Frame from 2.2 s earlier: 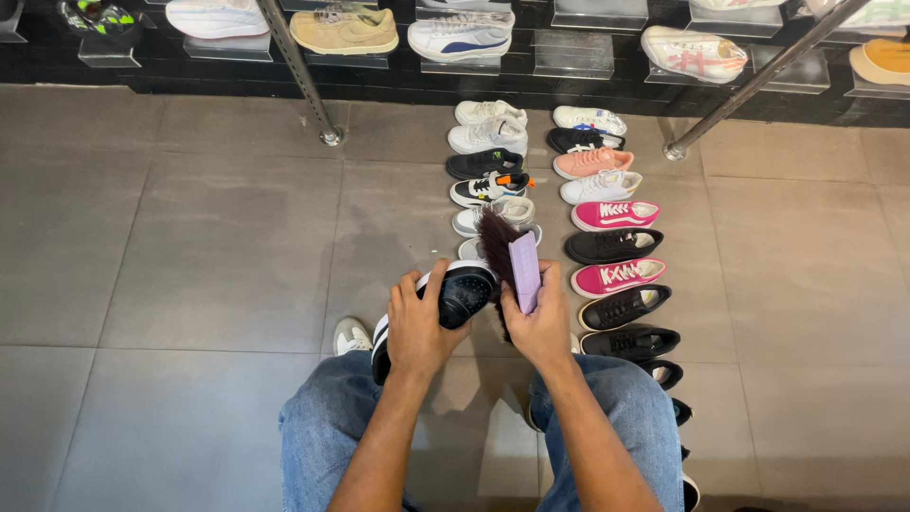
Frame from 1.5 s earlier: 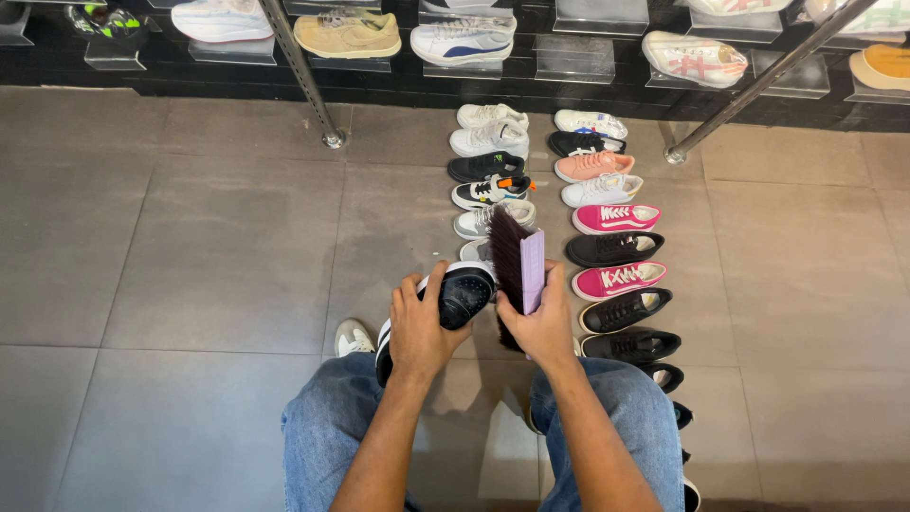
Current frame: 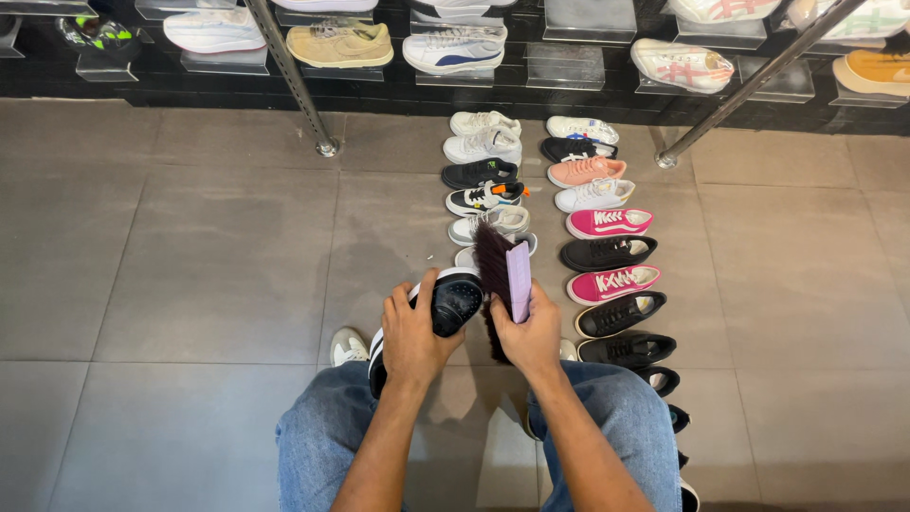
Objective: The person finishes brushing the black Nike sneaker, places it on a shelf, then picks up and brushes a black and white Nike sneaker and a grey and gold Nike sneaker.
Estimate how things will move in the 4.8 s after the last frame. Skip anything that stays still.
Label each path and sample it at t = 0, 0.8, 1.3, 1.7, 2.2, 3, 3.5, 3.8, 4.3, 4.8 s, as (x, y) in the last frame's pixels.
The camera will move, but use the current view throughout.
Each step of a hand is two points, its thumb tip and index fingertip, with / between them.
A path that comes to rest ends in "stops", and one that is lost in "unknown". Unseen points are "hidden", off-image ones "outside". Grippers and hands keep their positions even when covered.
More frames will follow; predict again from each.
lilac brush with dark bristles: (505, 282) (510, 279) (512, 279) (513, 281) (517, 277) (492, 280) (483, 288) (495, 282) (512, 285) (521, 291)
right hand: (497, 306)/(507, 310) (500, 303)/(511, 308) (501, 300)/(510, 306) (502, 303)/(510, 306) (506, 302)/(515, 305) (484, 308)/(510, 274) (485, 323)/(499, 292) (494, 317)/(513, 288) (504, 304)/(532, 277) (520, 296)/(541, 269)

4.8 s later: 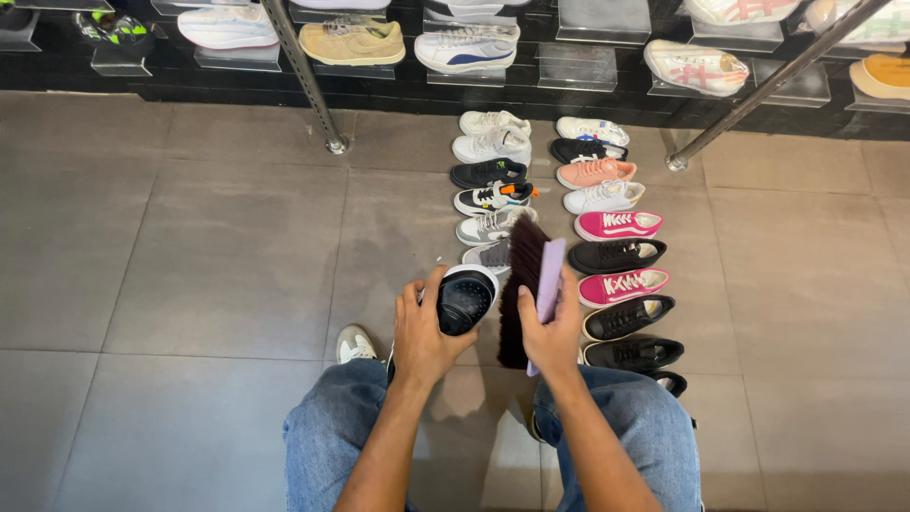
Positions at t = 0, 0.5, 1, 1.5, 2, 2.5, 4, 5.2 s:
lilac brush with dark bristles: (530, 290) (556, 288) (537, 367) (494, 363) (491, 353) (495, 347) (510, 322) (529, 302)
left hand: (477, 340)/(444, 275) (481, 344)/(454, 276) (471, 321)/(434, 271) (473, 328)/(450, 276) (460, 328)/(457, 278) (476, 324)/(459, 278) (475, 334)/(445, 273) (491, 340)/(449, 268)
right hand: (529, 295)/(550, 268) (540, 295)/(552, 278) (527, 328)/(514, 326) (506, 326)/(512, 313) (514, 321)/(515, 325) (519, 318)/(519, 322) (548, 283)/(533, 304) (525, 299)/(539, 292)

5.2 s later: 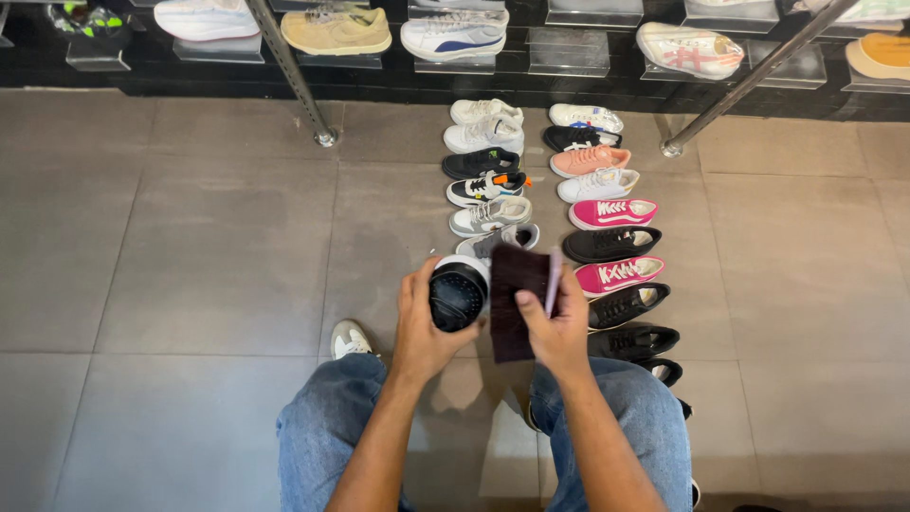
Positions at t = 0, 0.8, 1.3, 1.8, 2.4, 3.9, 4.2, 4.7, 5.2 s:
black Nike sneaker with white swoosh: (452, 299) (406, 302) (436, 317) (476, 364) (451, 331) (366, 305) (396, 304) (461, 322) (368, 301)
lilac brush with dark bristles: (522, 299) (484, 322) (508, 337) (521, 293) (500, 318) (502, 319) (473, 319) (526, 295) (471, 348)
left hand: (485, 337)/(440, 265) (413, 281)/(352, 278) (416, 303)/(403, 281) (468, 336)/(466, 323) (433, 317)/(418, 309) (284, 301)/(354, 266) (347, 284)/(364, 286) (469, 308)/(463, 288) (293, 292)/(336, 263)
right hand: (518, 295)/(532, 288) (477, 319)/(491, 315) (498, 344)/(493, 303) (519, 291)/(528, 264) (482, 328)/(489, 284) (495, 308)/(491, 298) (468, 313)/(468, 310) (532, 289)/(558, 254) (482, 305)/(460, 321)

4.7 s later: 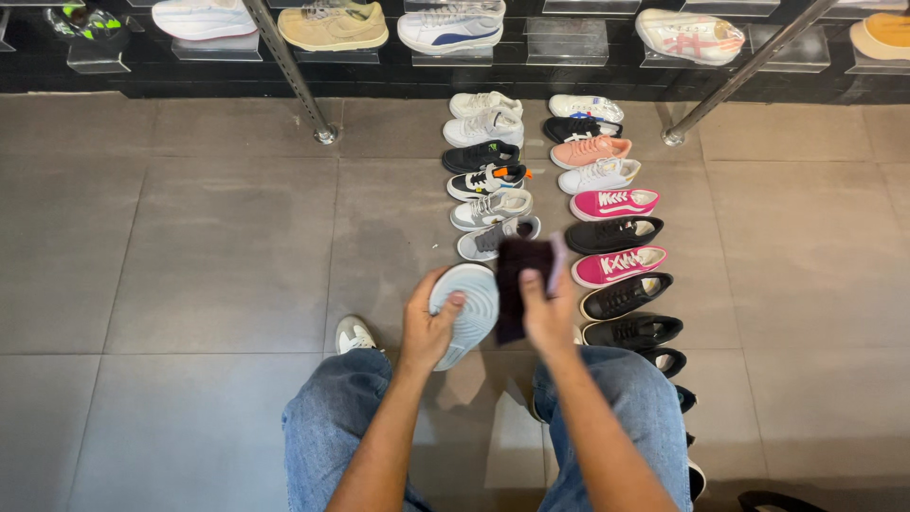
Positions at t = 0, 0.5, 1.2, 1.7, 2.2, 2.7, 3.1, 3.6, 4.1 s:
black Nike sneaker with white swoosh: (462, 313) (368, 294) (397, 281) (391, 278) (393, 283) (445, 329) (454, 343) (426, 323) (409, 299)
lilac brush with dark bristles: (526, 284) (472, 338) (499, 308) (449, 314) (436, 295) (455, 296) (476, 290) (483, 294) (503, 282)
left hand: (469, 298)/(463, 279) (294, 286)/(336, 257) (349, 263)/(384, 257) (374, 260)/(369, 270) (371, 258)/(405, 258) (398, 249)/(430, 256) (436, 266)/(451, 264) (372, 271)/(431, 271) (337, 272)/(393, 256)
right hand: (532, 279)/(557, 243) (482, 295)/(461, 312) (499, 272)/(504, 276) (450, 317)/(451, 268) (449, 328)/(445, 281) (467, 314)/(469, 278) (483, 304)/(496, 267) (488, 308)/(489, 286) (505, 286)/(510, 277)

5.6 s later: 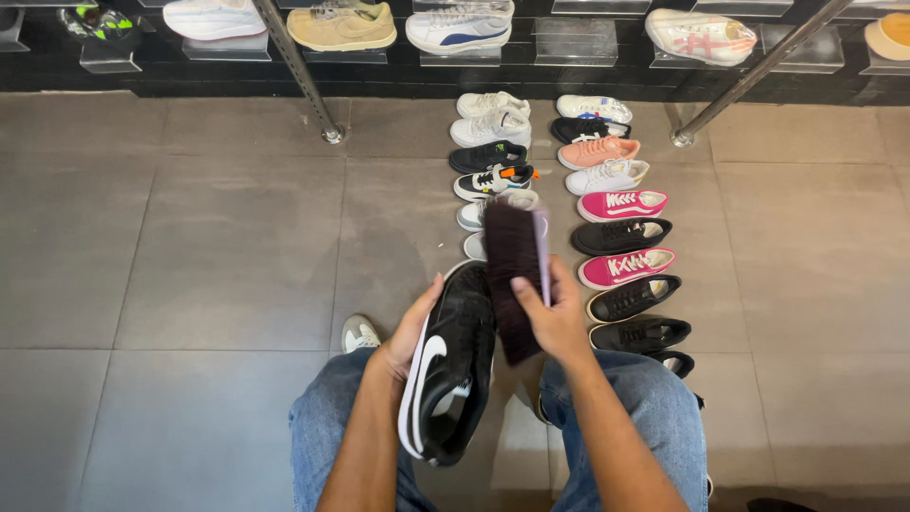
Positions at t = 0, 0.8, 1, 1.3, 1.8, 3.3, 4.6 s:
black Nike sneaker with white swoosh: (449, 363) (450, 261) (453, 262) (462, 243) (444, 244) hidden outside
lilac brush with dark bristles: (516, 279) (561, 291) (553, 288) (570, 272) (557, 254) hidden outside
left hand: (445, 287)/(487, 305) (417, 270)/(405, 270) (411, 269)/(412, 263) (397, 254)/(421, 247) (363, 260)/(405, 261) unknown
right hand: (516, 290)/(526, 273) (549, 291)/(543, 288) (546, 286)/(535, 286) (567, 275)/(557, 272) (557, 253)/(545, 238) unknown

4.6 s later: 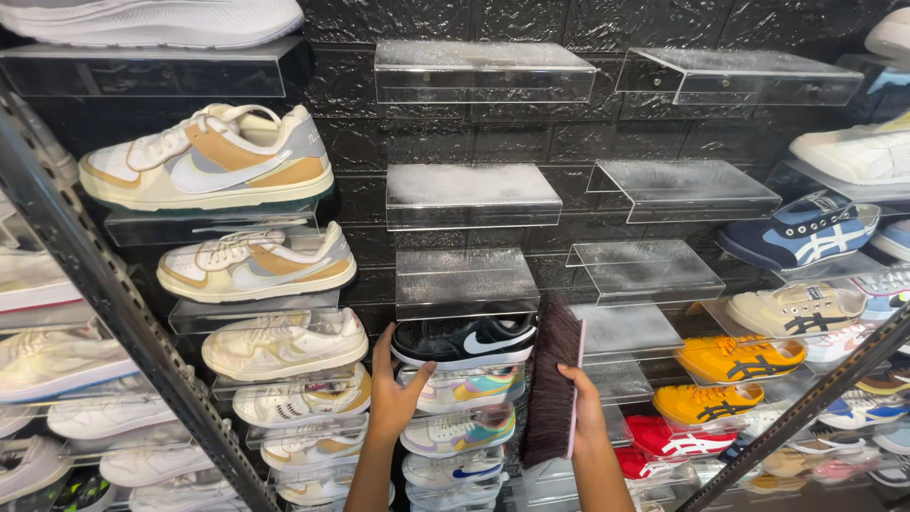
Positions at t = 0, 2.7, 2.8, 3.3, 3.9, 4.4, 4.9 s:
lilac brush with dark bristles: (553, 384) hidden outside outside outside outside outside
left hand: (431, 371)/(392, 334) outside outside outside outside outside outside

